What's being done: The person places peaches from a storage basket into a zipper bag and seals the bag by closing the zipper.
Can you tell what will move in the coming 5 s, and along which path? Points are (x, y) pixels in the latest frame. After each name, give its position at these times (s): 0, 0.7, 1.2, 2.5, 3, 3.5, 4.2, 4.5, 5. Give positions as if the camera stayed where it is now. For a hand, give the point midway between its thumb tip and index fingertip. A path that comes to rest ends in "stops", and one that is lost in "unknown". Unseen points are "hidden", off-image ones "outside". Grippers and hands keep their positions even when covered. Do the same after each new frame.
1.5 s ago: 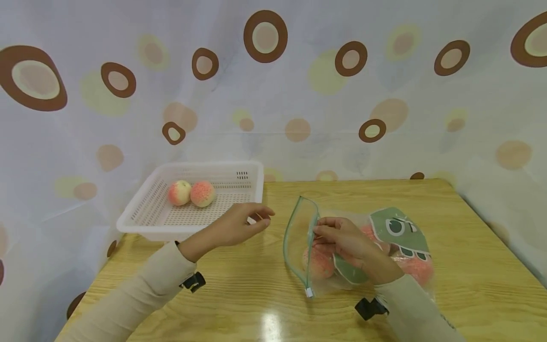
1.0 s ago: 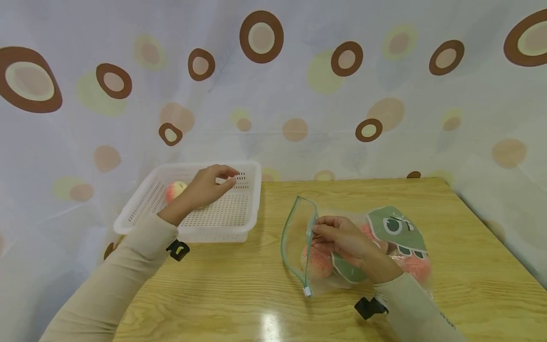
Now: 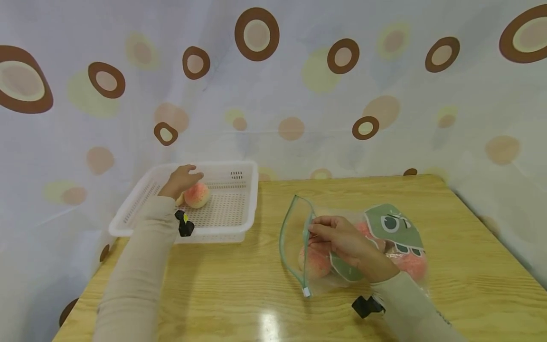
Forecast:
pink and yellow peach: (197, 195) (197, 196) (201, 197) (206, 201) (231, 179) (273, 215) (296, 229) (295, 232) (294, 236)
left hand: (209, 170) (215, 181) (219, 192) (218, 198) (241, 178) (282, 214) (302, 224) (296, 223) (290, 225)

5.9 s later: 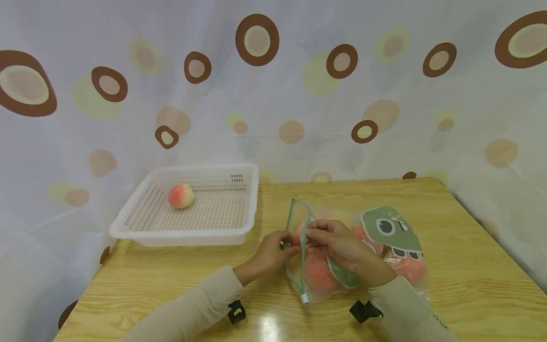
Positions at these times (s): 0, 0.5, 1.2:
left hand: (305, 245) (297, 245) (262, 196)

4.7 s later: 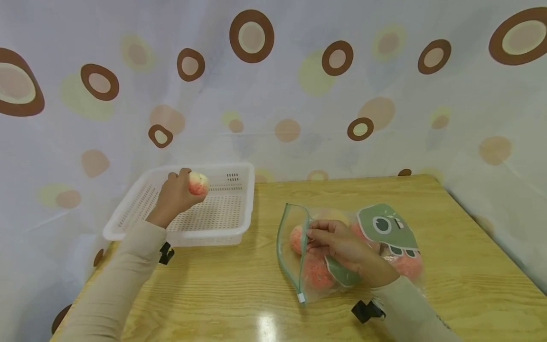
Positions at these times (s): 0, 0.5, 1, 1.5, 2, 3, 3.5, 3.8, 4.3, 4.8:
pink and yellow peach: (197, 184) (235, 202) (282, 252) (284, 258) (295, 260) (298, 268) (298, 260) (300, 259) (301, 261) (304, 265)
left hand: (207, 185) (246, 201) (290, 249) (295, 255) (301, 255) (300, 260) (300, 253) (302, 255) (300, 249) (299, 256)

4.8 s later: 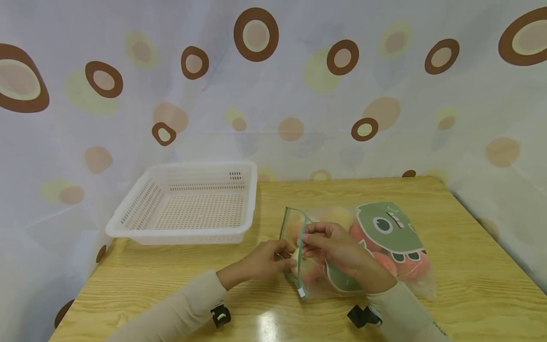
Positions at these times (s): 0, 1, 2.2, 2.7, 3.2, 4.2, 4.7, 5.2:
left hand: (301, 256) (310, 254) (282, 228) (286, 231) (286, 233) (291, 264) (313, 290) (311, 289)
right hand: (307, 236) (303, 238) (302, 242) (311, 296) (314, 296) (321, 294) stops

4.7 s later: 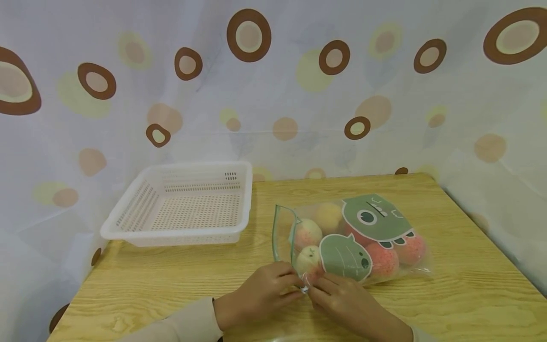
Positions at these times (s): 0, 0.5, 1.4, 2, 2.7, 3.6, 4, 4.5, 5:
pink and yellow peach: (307, 235) (307, 235) (307, 235) (307, 235) (307, 235) (307, 235) (307, 235) (308, 232) (313, 209)
pink and yellow peach: (310, 262) (310, 262) (310, 262) (310, 262) (310, 262) (310, 262) (310, 262) (307, 261) (295, 228)
left hand: (309, 287) (307, 286) (291, 256) (285, 240) (279, 219) (280, 214) (293, 236) (296, 246) (304, 226)
right hand: (317, 288) (317, 288) (321, 294) (321, 299) (316, 305) (316, 300) (379, 227) (401, 230) (392, 259)

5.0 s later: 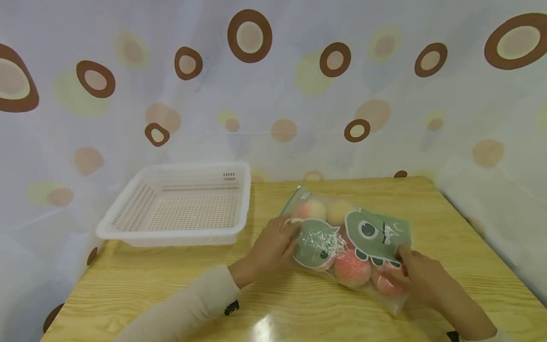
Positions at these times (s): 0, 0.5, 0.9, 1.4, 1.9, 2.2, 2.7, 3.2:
clear zipper bag with green dinosaur print: (346, 244) (344, 244) (340, 244) (331, 238) (326, 237) (327, 237) (329, 236) hidden
pink and yellow peach: (312, 211) (313, 213) (315, 209) (340, 202) (339, 202) (339, 202) (339, 202) hidden
pink and yellow peach: (293, 231) (293, 232) (291, 226) (310, 201) (309, 198) (309, 199) (309, 199) hidden
left hand: (302, 229) (322, 270) (316, 257) (296, 227) (299, 258) (281, 273) (274, 272) unknown
right hand: (390, 263) (398, 222) (392, 234) (363, 263) (364, 274) (367, 277) (397, 284) unknown

